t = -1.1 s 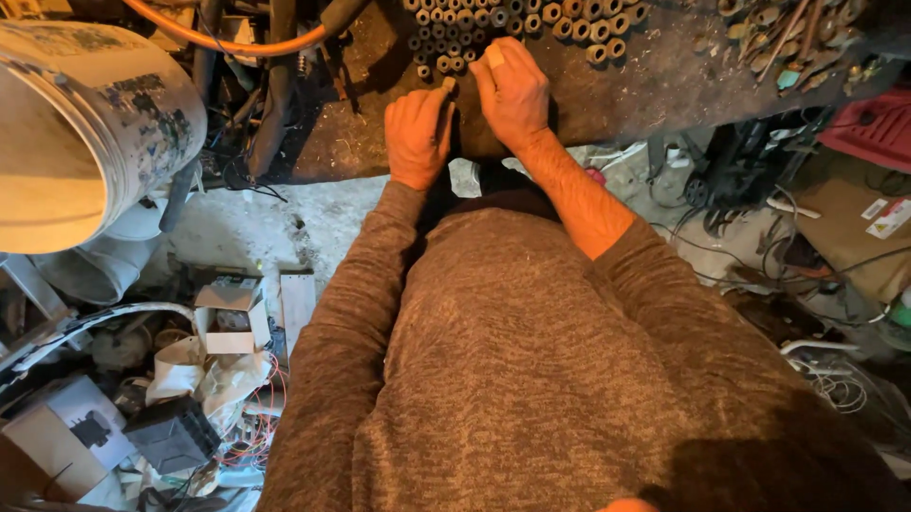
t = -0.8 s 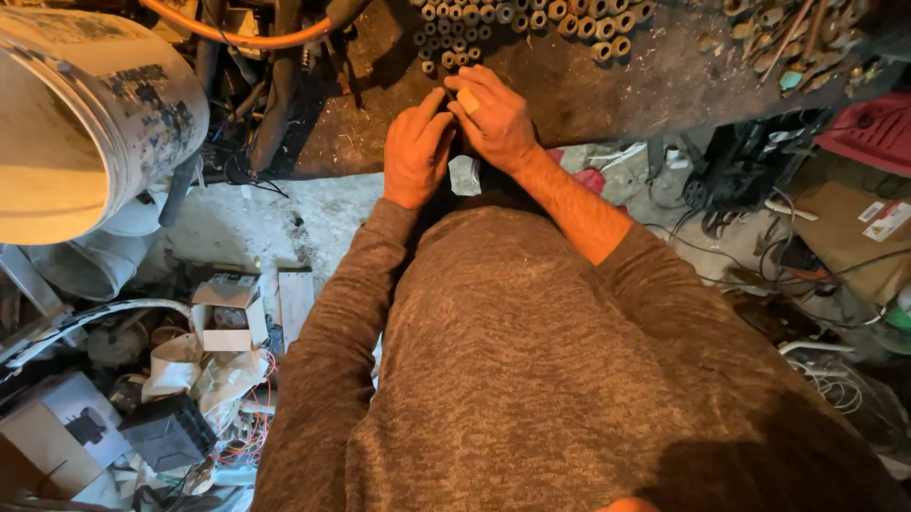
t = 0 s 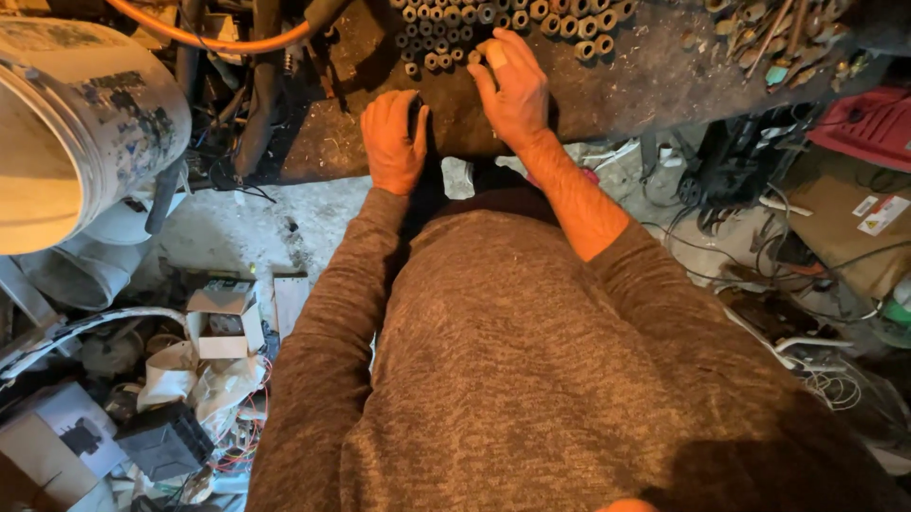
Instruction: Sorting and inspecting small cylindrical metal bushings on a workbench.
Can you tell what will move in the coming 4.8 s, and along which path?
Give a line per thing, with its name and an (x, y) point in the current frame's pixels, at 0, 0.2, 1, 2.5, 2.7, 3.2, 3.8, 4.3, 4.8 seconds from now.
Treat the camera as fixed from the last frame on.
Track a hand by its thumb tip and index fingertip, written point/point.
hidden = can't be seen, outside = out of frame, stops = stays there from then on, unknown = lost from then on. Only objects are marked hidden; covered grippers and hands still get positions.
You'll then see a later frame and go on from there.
small metal bushing: (474, 58) (474, 64) (421, 89) hidden hidden hidden hidden hidden hidden
wide hollow metal bushing: hidden hidden hidden outside (749, 69) (697, 142) (731, 6) (702, 10) (702, 10)
left hand: (425, 109)/(413, 91) (425, 107)/(413, 94) (422, 108)/(423, 94) (546, 138)/(548, 90) (613, 121)/(617, 46) (590, 136)/(588, 113) (581, 135)/(576, 86) (521, 192)/(520, 172) (558, 150)/(541, 97)
right hand: (476, 67)/(485, 54) (475, 73)/(489, 63) (502, 125)/(508, 120) outside (653, 49)/(650, 24) (595, 137)/(601, 110) (597, 7)/outside outside unknown

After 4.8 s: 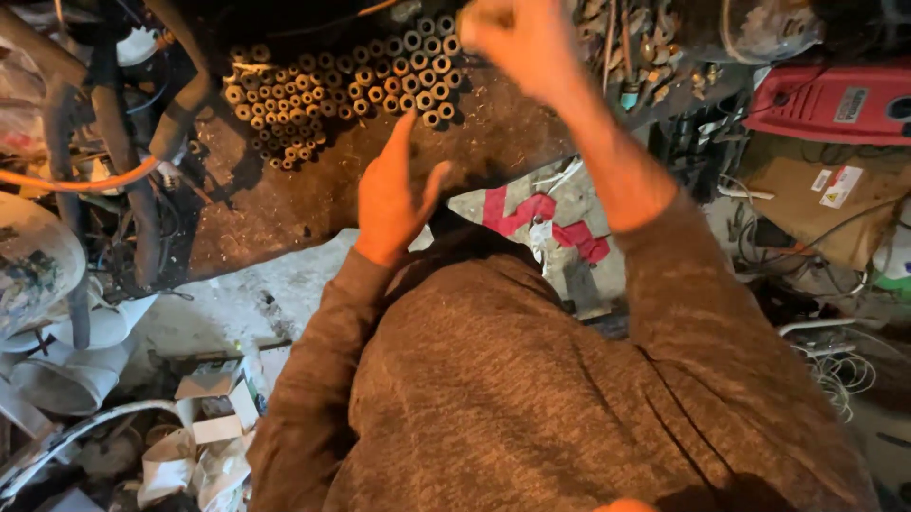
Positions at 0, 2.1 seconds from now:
left hand: (447, 165)/(417, 117) (492, 141)/(466, 85)

